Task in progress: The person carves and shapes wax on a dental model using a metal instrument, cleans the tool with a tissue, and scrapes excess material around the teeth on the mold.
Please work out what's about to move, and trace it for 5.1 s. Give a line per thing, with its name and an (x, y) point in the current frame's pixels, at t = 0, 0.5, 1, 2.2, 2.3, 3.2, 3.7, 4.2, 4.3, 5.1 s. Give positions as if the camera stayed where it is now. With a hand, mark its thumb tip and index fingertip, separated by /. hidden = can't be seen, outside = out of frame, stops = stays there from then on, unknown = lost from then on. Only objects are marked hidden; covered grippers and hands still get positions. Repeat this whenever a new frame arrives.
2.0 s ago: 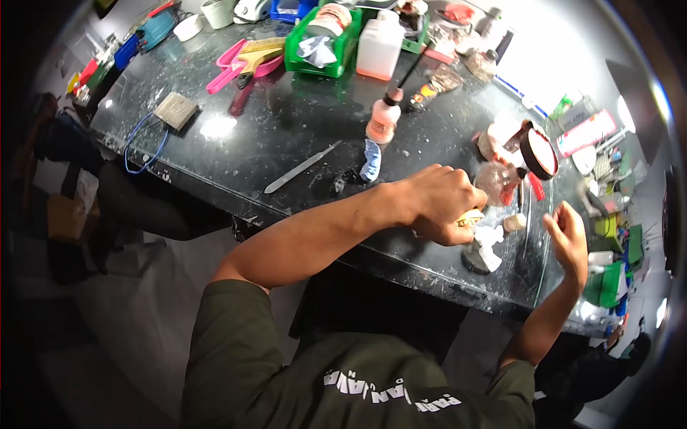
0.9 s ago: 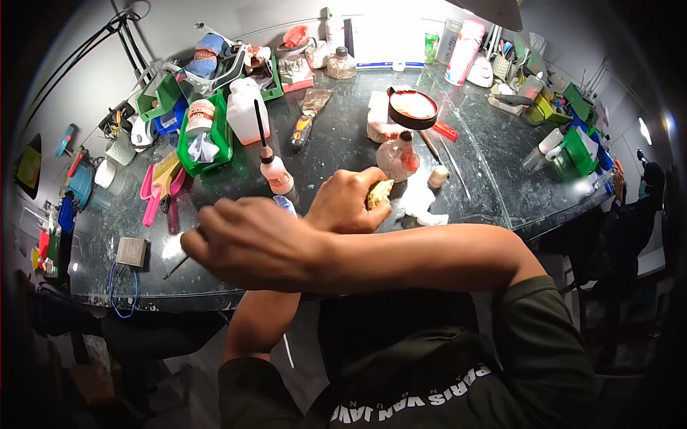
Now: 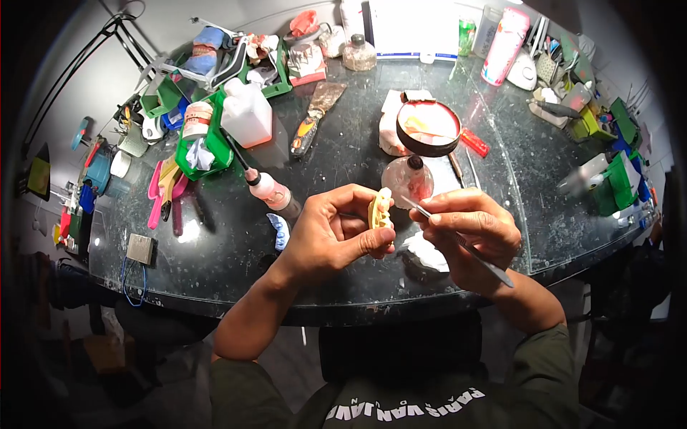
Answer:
yellow dental model: (380, 212) (387, 214) (385, 227) (385, 228) (386, 228) (387, 228) stops
metal carving knife: (458, 241) (459, 237) (454, 248) (452, 247) (452, 247) (453, 247) (453, 247) (452, 251) stops
left hand: (390, 232)/(389, 208) (392, 235)/(397, 205) (390, 247)/(397, 217) (388, 248)/(397, 218) (388, 249)/(397, 218) (392, 247)/(403, 222) (392, 242)/(408, 217) (389, 239)/(408, 217) (389, 239)/(408, 218) (388, 229)/(408, 220)
right hand: (424, 233)/(433, 221) (421, 228)/(436, 224) (413, 238)/(428, 232) (410, 238)/(426, 231) (410, 239)/(426, 232) (410, 241)/(429, 236) (411, 240)/(429, 236) stops

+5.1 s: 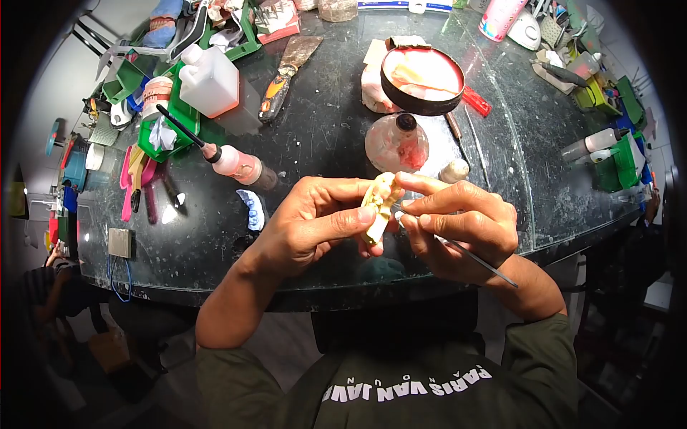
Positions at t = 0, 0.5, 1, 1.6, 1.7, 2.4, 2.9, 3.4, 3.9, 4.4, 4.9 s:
yellow dental model: (378, 207) (379, 210) (382, 213) (383, 216) (384, 217) (390, 204) (390, 202) (373, 191) (373, 191) (377, 203) (377, 208)
metal carving knife: (455, 246) (454, 248) (458, 253) (461, 257) (462, 256) (470, 230) (467, 216) (470, 224) (471, 228) (463, 240) (460, 243)
left hand: (373, 210)/(399, 195) (365, 212)/(397, 198) (362, 215)/(399, 201) (363, 222)/(402, 208) (363, 222)/(402, 208) (385, 221)/(407, 190) (391, 220)/(411, 194) (383, 222)/(377, 178) (390, 219)/(372, 179) (401, 225)/(375, 193) (401, 224)/(372, 198)
right hand: (409, 221)/(422, 217) (411, 229)/(416, 219) (414, 229)/(420, 229) (416, 235)/(426, 234) (415, 234)/(428, 235) (422, 216)/(442, 216) (423, 211)/(439, 212) (424, 212)/(443, 209) (426, 219)/(443, 216) (409, 221)/(435, 219) (405, 222)/(436, 223)

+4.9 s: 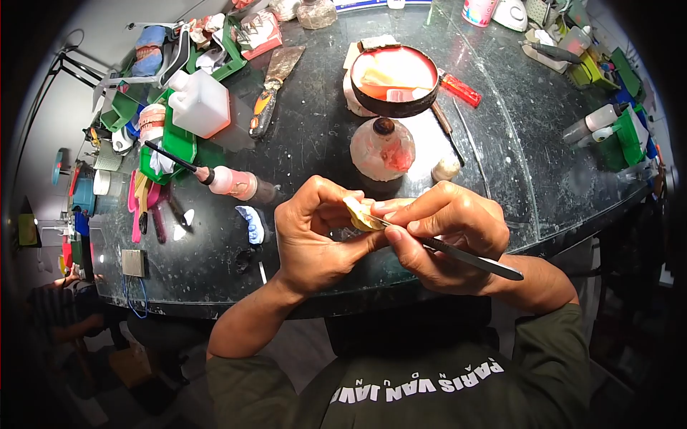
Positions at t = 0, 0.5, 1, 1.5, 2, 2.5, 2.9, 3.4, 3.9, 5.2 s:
left hand: (388, 229)/(355, 207) (392, 230)/(360, 205) (390, 233)/(358, 207) (388, 237)/(359, 208) (388, 245)/(359, 208) (388, 247)/(358, 208) (388, 252)/(368, 202) (386, 250)/(367, 203) (385, 245)/(368, 196) (358, 218)/(377, 186)

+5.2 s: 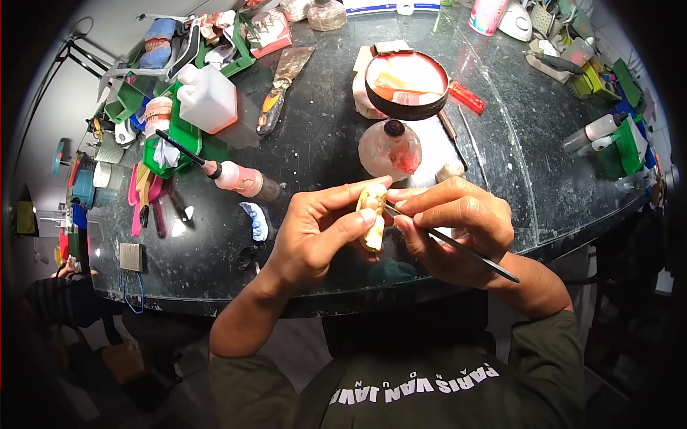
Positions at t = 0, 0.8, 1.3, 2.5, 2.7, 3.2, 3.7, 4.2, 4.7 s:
yellow dental model: (372, 214) (362, 209) (366, 215) (376, 215) (376, 213) (381, 201) stops
metal carving knife: (451, 242) (435, 251) (435, 255) (443, 255) (443, 254) (451, 253) stops
left hand: (367, 216)/(386, 186) (370, 216)/(381, 191) (371, 210)/(388, 199) (364, 203)/(387, 187) (362, 203)/(386, 186) (374, 207)/(388, 181) (375, 212)/(387, 183) stops
right hand: (401, 220)/(416, 220) (393, 224)/(402, 225) (394, 224)/(406, 227) (400, 222)/(414, 229) (399, 218)/(415, 228) (405, 215)/(421, 227) stops

